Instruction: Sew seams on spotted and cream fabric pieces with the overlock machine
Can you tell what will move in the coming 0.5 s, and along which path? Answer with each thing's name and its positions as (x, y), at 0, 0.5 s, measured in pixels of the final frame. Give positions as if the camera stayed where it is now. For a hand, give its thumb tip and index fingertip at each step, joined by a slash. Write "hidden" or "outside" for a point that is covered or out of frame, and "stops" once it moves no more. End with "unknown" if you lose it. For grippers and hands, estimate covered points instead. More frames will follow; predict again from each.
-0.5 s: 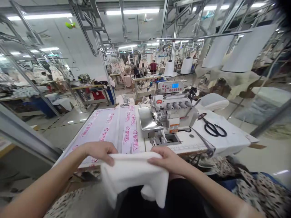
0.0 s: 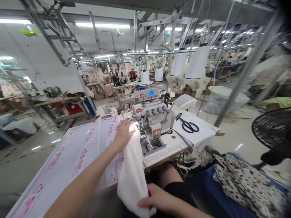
cream fabric piece: (132, 170) (138, 163)
left hand: (134, 128)/(133, 120) (134, 140)/(135, 136)
right hand: (140, 207)/(136, 199) (145, 155)/(145, 143)

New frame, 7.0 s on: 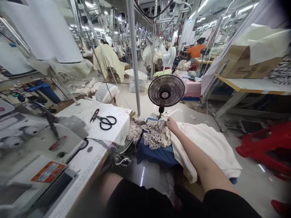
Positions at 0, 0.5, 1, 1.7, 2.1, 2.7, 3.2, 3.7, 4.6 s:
spotted fabric piece with ears: (159, 132) outside hidden hidden outside hidden hidden hidden outside
right hand: (164, 121)/(165, 121) outside unknown

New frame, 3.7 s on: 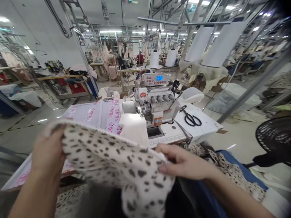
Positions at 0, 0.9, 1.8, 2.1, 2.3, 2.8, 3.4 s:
cream fabric piece: (134, 129) hidden hidden hidden hidden (135, 110) (135, 110)
spotted fabric piece with ears: (121, 160) (132, 146) (135, 139) (136, 139) (136, 137) (138, 137) (136, 138)
left hand: (78, 123)/(76, 120) (141, 115)/(137, 118) (141, 117)/(139, 119) (140, 116)/(139, 117) (140, 114)/(139, 116) (142, 118)/(143, 116) (146, 123)/(146, 116)
right hand: (162, 171)/(160, 164) (145, 143)/(150, 146) (142, 149)/(147, 156) (144, 146)/(148, 154) (145, 144)/(149, 150) stops

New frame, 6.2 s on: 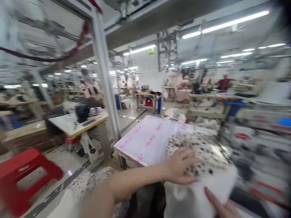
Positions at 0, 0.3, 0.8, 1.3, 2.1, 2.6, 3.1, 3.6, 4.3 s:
cream fabric piece: (205, 194) (206, 204) (214, 196) (225, 198) (221, 208) outside outside outside outside
spotted fabric piece with ears: (200, 153) (198, 152) (199, 149) (213, 161) (204, 170) (208, 176) (212, 180) (212, 178) (213, 178)
left hand: (195, 175)/(197, 157) (183, 174)/(193, 165) (181, 162)/(187, 159) (220, 201)/(222, 195) (195, 209)/(197, 205) outside outside outside outside

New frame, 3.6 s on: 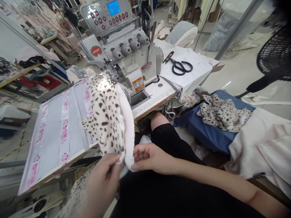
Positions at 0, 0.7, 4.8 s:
cream fabric piece: (129, 132) (128, 130) (125, 99)
spotted fabric piece with ears: (105, 118) (104, 118) (98, 102)
right hand: (133, 176)/(132, 162) (125, 168)/(134, 165) (136, 112)/(132, 118)

